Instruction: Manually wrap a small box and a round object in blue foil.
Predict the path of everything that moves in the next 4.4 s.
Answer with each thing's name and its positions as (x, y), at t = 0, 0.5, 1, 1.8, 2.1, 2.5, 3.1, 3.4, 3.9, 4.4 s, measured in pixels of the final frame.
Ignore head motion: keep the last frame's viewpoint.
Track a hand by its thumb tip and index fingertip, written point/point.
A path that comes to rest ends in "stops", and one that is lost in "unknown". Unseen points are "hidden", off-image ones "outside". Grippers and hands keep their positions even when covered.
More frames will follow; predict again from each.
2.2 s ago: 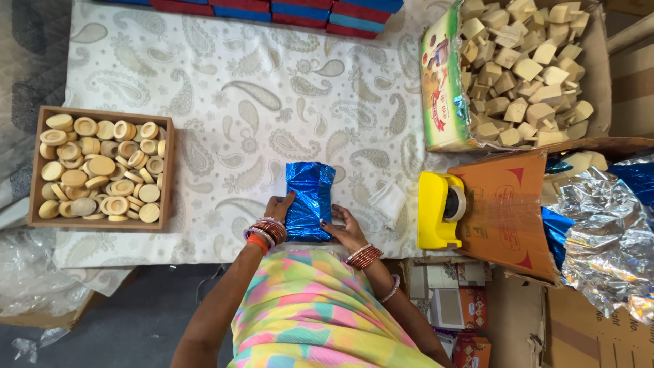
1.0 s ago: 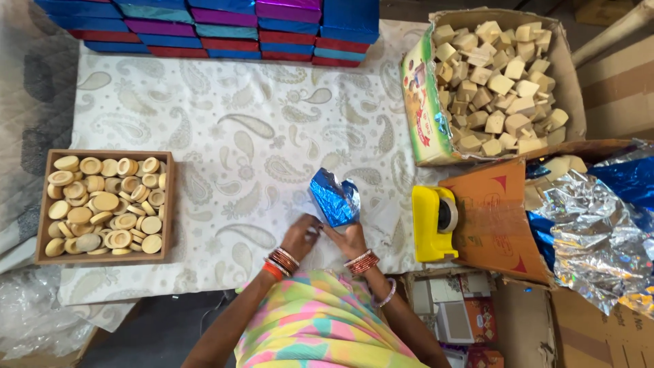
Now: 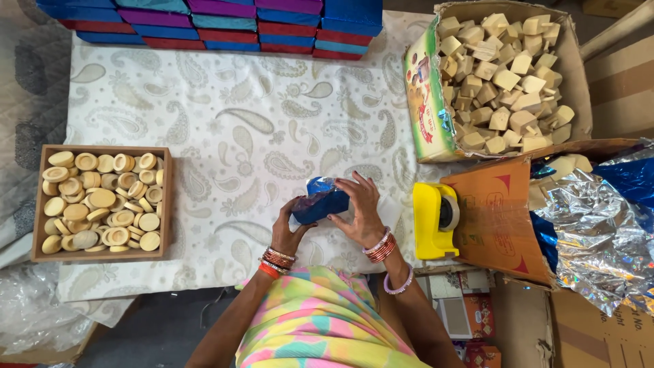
left hand: (315, 224)/(294, 199) (316, 221)/(296, 191) (311, 201)/(310, 165) (318, 198)/(324, 180) (316, 195)/(322, 182) (309, 184)/(306, 167) (315, 241)/(298, 207) (321, 242)/(306, 205) (317, 231)/(305, 204) (311, 223)/(317, 211)
right hand: (331, 217)/(339, 180) (336, 207)/(341, 183) (336, 208)/(337, 185) (335, 212)/(336, 186) (335, 212)/(336, 189) (339, 226)/(342, 197) (350, 220)/(355, 190) (346, 225)/(349, 194) (341, 223)/(327, 201) (336, 231)/(335, 224)

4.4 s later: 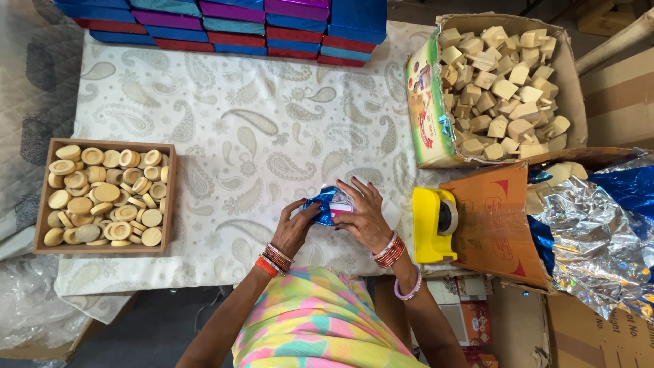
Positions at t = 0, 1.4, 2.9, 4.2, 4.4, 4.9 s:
small box wrapped in blue foil: (328, 205) (334, 193) (333, 188) (332, 193) (330, 195) (331, 199)
left hand: (311, 222)/(318, 210) (312, 211)/(327, 201) (326, 212)/(331, 190) (324, 211)/(332, 203) stops
right hand: (337, 230)/(336, 223) (354, 175)/(354, 159) (351, 206)/(345, 191) (347, 192)/(347, 172) (339, 199)/(338, 182) (341, 197)/(337, 193)

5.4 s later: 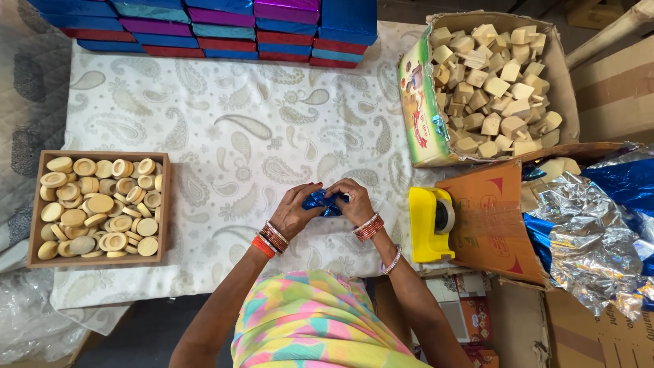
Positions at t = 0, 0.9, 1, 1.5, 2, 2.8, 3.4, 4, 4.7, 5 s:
left hand: (317, 215)/(322, 211) (308, 213)/(325, 209) (309, 212)/(324, 208) (318, 216)/(318, 192) (313, 216)/(321, 206) (312, 214)/(318, 201) (318, 223)/(316, 213) (322, 223)/(314, 216) (323, 224)/(308, 216) (323, 214)/(307, 192)
right hand: (336, 200)/(330, 196) (338, 226)/(327, 203) (330, 233)/(326, 205) (333, 218)/(329, 207) (333, 218)/(330, 213) (327, 221)/(329, 204) (331, 204)/(335, 200) (329, 209)/(332, 203) stops

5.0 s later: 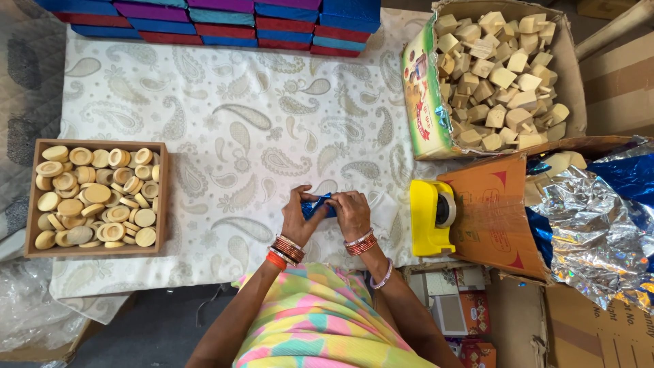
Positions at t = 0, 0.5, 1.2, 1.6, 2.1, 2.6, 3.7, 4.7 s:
small box wrapped in blue foil: (318, 208) (321, 218) (323, 218) (323, 216) (326, 215) stops
left hand: (324, 209)/(309, 187) (326, 228)/(319, 212) (328, 230)/(322, 221) (327, 226)/(320, 216) (327, 222)/(321, 211) (329, 222)/(330, 200) (328, 215)/(321, 193) (324, 205)/(321, 204)
right hand: (327, 201)/(334, 200) (333, 221)/(338, 216) (340, 221)/(329, 213) (338, 218)/(335, 214) (342, 208)/(341, 205) (350, 201)/(343, 199) (355, 177)/(353, 170) (345, 205)/(345, 202)

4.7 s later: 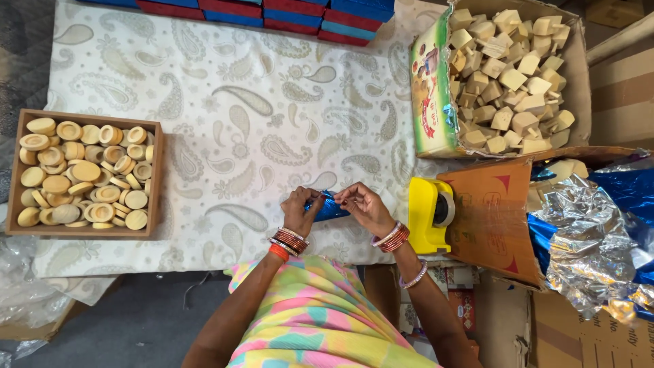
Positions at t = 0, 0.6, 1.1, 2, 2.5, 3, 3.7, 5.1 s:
small box wrapped in blue foil: (327, 208) (327, 213) (327, 222) (320, 218) (320, 206) (320, 208) (324, 214) (332, 214)
left hand: (322, 200)/(319, 198) (327, 212)/(313, 199) (333, 241)/(305, 194) (323, 212)/(294, 191) (323, 206)/(288, 185) (314, 218)/(319, 208) (314, 231)/(320, 224) (318, 222)/(319, 219)
right hand: (344, 201)/(344, 198) (336, 201)/(336, 197) (341, 226)/(339, 227) (355, 250)/(353, 251) (350, 234)/(343, 240) (346, 231)/(346, 230) (348, 227)/(349, 228) (352, 228)/(352, 229)

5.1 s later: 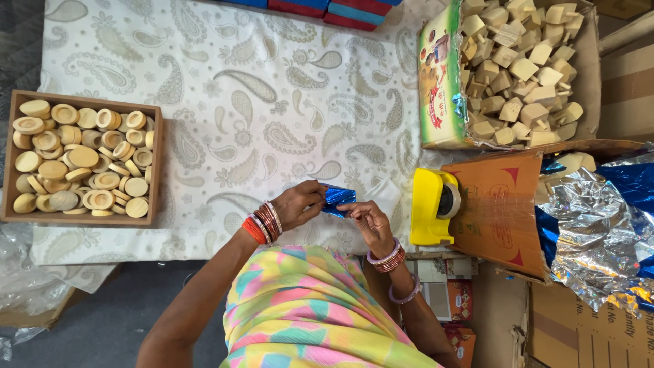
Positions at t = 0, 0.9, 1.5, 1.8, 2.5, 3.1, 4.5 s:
small box wrapped in blue foil: (335, 200) (335, 199) (328, 192) (329, 192) (332, 183) (337, 185) (330, 174)
left hand: (320, 208)/(322, 204) (321, 213)/(330, 208) (308, 221)/(308, 219) (313, 212)/(324, 209) (321, 207)/(327, 192) (323, 199)/(328, 195) (329, 188)/(324, 167)
right hand: (355, 215)/(355, 215) (355, 218)/(354, 218) (384, 194)/(382, 195) (378, 204)/(377, 201) (356, 195)/(355, 195) (358, 196)/(357, 195) (355, 173)/(352, 173)

